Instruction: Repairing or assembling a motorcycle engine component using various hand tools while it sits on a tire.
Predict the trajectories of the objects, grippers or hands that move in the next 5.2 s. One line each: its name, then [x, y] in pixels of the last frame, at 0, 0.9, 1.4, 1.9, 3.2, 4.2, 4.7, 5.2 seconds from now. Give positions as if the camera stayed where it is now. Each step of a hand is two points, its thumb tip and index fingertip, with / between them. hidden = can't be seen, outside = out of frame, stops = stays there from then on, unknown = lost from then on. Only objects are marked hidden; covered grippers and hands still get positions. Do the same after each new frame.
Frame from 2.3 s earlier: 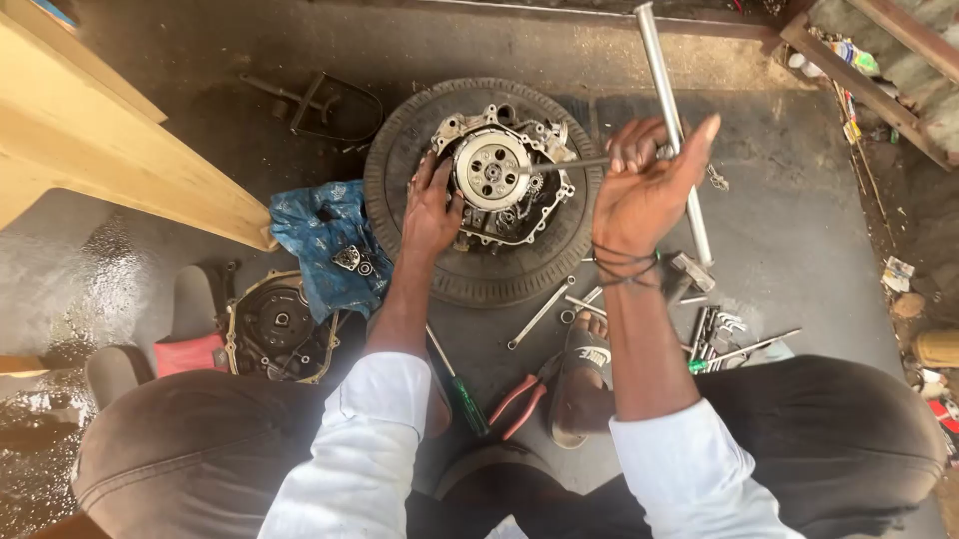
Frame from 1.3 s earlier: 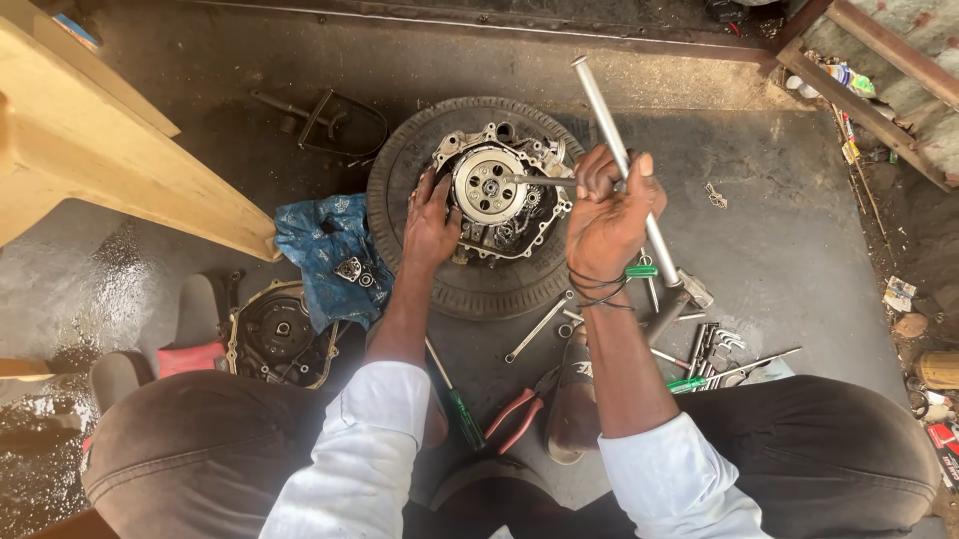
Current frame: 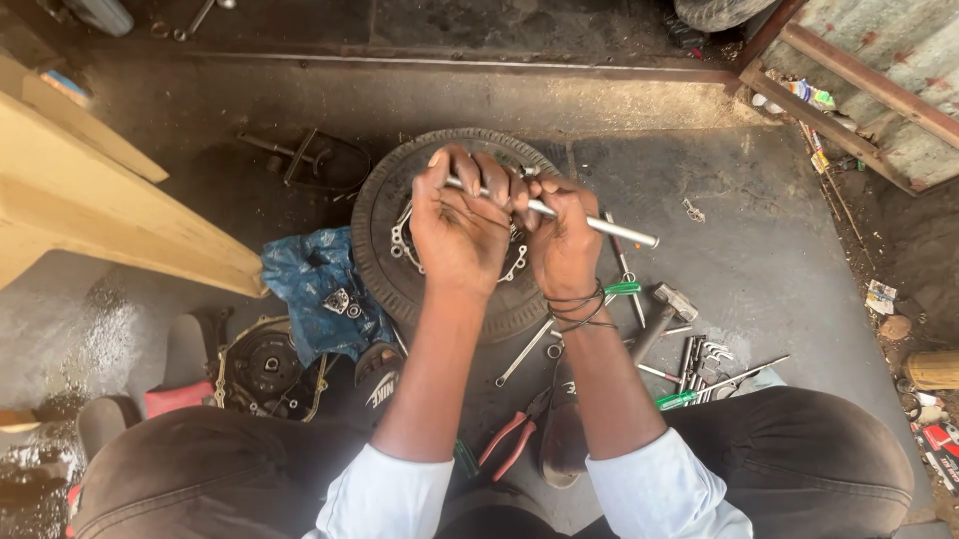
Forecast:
steel T-handle socket wrench: [536, 207] [556, 205] [549, 186] [504, 168] [448, 195] [566, 192] [567, 188] [540, 194]
motorcycle engine crankcase with clutch: [462, 232] [462, 232] [454, 207] [462, 213] [462, 213] [462, 213] [462, 213] [471, 214]
left hand: [429, 158]/[466, 195] [483, 115]/[531, 118] [454, 234]/[506, 238] [471, 171]/[495, 144] [332, 188]/[414, 113] [540, 225]/[547, 184] [531, 224]/[540, 178] [528, 208]/[536, 186]
right hand: [558, 187]/[542, 190] [603, 181]/[571, 208] [523, 119]/[529, 167] [479, 92]/[500, 75] [470, 232]/[468, 194] [572, 207]/[567, 198] [575, 200]/[573, 193] [567, 192]/[541, 173]

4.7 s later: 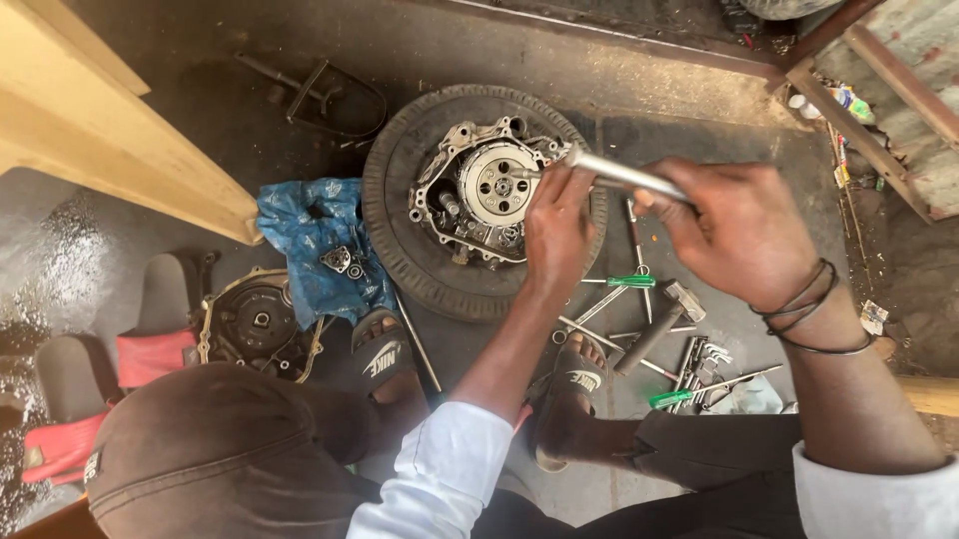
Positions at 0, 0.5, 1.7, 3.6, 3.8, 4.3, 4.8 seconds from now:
steel T-handle socket wrench: [629, 177] [598, 179] [603, 189] hidden hidden [550, 224] [569, 244]
left hand: [572, 208]/[593, 159] [573, 190]/[587, 168] [552, 190]/[559, 165] [611, 256]/[584, 222] [624, 239]/[601, 228] [651, 228]/[595, 203] [614, 232]/[603, 202]
right hand: [649, 194]/[647, 186] [641, 184]/[617, 158] [617, 217]/[588, 208] [485, 247]/[416, 184] [337, 293]/[319, 217] [616, 254]/[562, 206] [626, 259]/[577, 225]

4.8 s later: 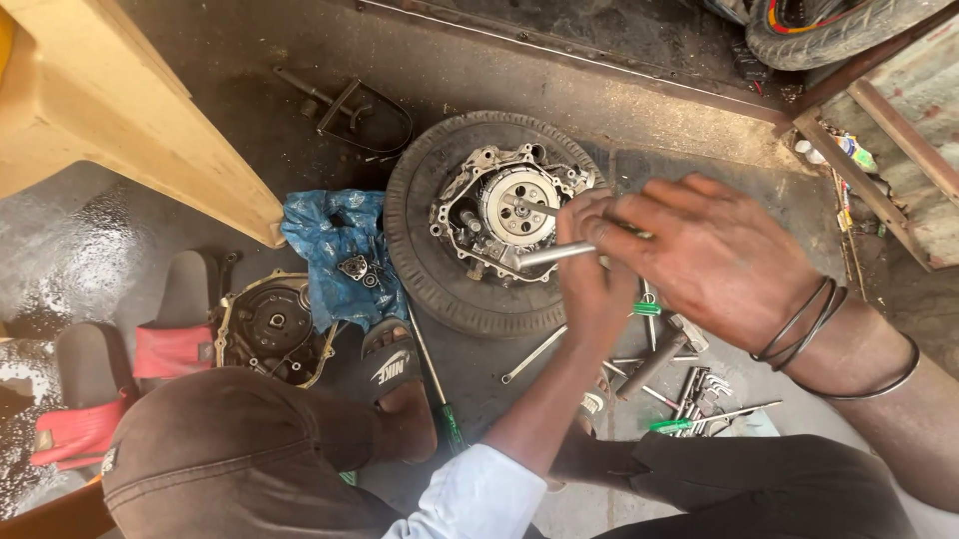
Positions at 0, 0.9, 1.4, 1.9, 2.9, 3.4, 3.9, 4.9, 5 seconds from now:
steel T-handle socket wrench: [587, 244] [627, 193] [439, 199] [561, 207] [631, 253] [643, 249] [656, 263] [666, 232] [670, 226]
left hand: [631, 236]/[622, 206] [610, 221]/[617, 219] [555, 230]/[556, 226] [539, 189]/[549, 179] [614, 248]/[615, 226] [618, 237]/[617, 222] [631, 258]/[628, 231] [620, 250]/[602, 213] [597, 253]/[574, 211]
right hand: [644, 260]/[598, 224] [706, 234]/[706, 212] [502, 104]/[519, 33] [587, 271]/[584, 177] [678, 282]/[632, 260] [733, 244]/[741, 228] [679, 265]/[683, 188] [706, 197]/[709, 145] [694, 190]/[706, 142]

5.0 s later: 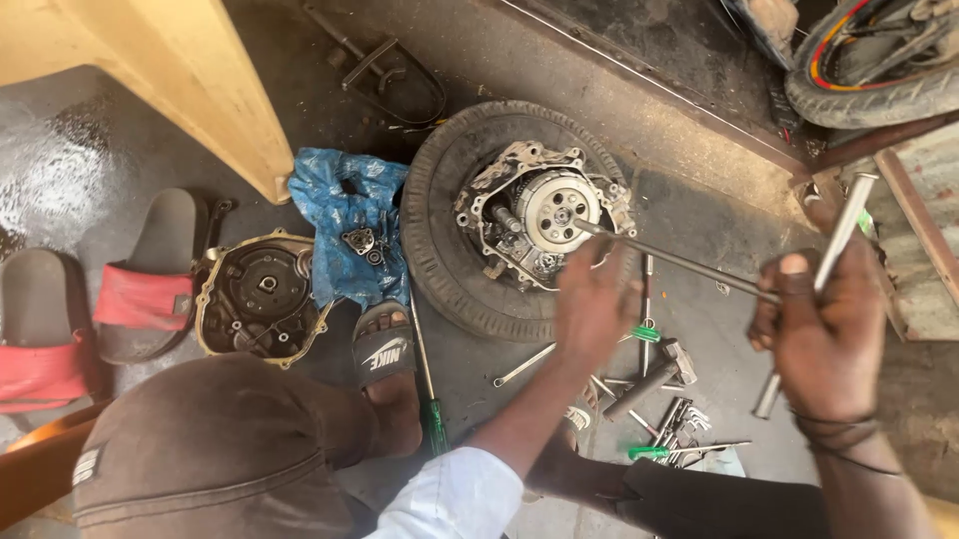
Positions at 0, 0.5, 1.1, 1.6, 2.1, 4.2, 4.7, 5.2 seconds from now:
steel T-handle socket wrench: [749, 289] [708, 262] [714, 255] [721, 254] [728, 250] hidden hidden hidden
left hand: [638, 288]/[623, 240] [532, 242]/[544, 146] [537, 254]/[542, 153] [548, 356]/[561, 342] [504, 437]/[496, 416] [577, 399]/[583, 387] [573, 384]/[577, 374] [544, 372]/[546, 365]
right hand: [790, 259]/[811, 209] [727, 240]/[721, 217] [723, 245]/[726, 219] [742, 248]/[720, 277] [737, 245]/[734, 214] unknown

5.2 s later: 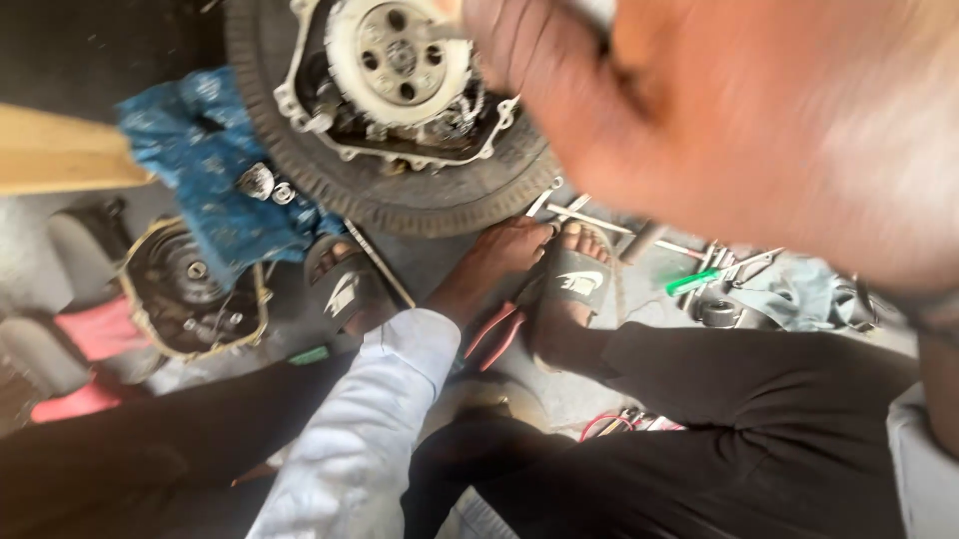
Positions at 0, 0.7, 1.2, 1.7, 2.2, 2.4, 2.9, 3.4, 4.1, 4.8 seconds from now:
steel T-handle socket wrench: hidden [455, 52] [457, 53] [493, 29] [520, 30] [522, 20] [526, 21] [527, 23] [507, 35] [527, 8]
red-handled pliers: [501, 328] [504, 312] [504, 332] [435, 276] [458, 262] [443, 253] [434, 248] [438, 235] [448, 252] [432, 240]
left hand: [539, 250]/[542, 239] [527, 329]/[506, 290] [537, 278]/[524, 271] [495, 214]/[500, 197] [495, 239]/[505, 211] [481, 224]/[487, 208] [470, 209]/[469, 201] [476, 195]/[481, 193] [466, 206]/[454, 196] [478, 217]/[472, 196]
right hand: [628, 15]/[718, 74] outside [494, 9]/outside outside outside outside outside outside outside outside

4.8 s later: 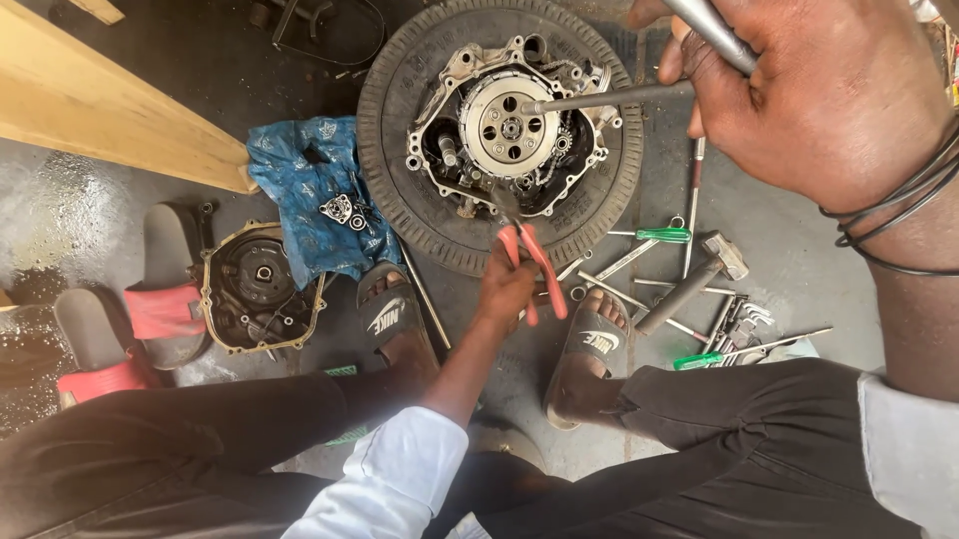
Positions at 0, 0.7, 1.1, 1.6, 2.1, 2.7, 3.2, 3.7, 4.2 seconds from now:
steel T-handle socket wrench: [677, 90] [674, 18] [644, 56] [650, 57] [672, 45] [656, 53] [663, 49] [661, 53] [652, 56]
red-handled pliers: [523, 252] [513, 240] [519, 244] [520, 258] [515, 257] [515, 231] [504, 246] [472, 235] [482, 238]
left hand: [536, 259]/[533, 242] [526, 257]/[507, 228] [539, 267]/[525, 252] [535, 269]/[527, 268] [527, 265]/[523, 264] [519, 262]/[523, 251] [517, 262]/[513, 268] [476, 268]/[467, 280] [493, 264]/[491, 278]
right hand: [692, 37]/[640, 17] [679, 58]/outside [649, 74]/[632, 36] [655, 75]/[632, 33] [676, 53]/[636, 12] [668, 59]/[642, 28] [655, 62]/[633, 30] [664, 50]/[623, 9] [647, 57]/[613, 18]

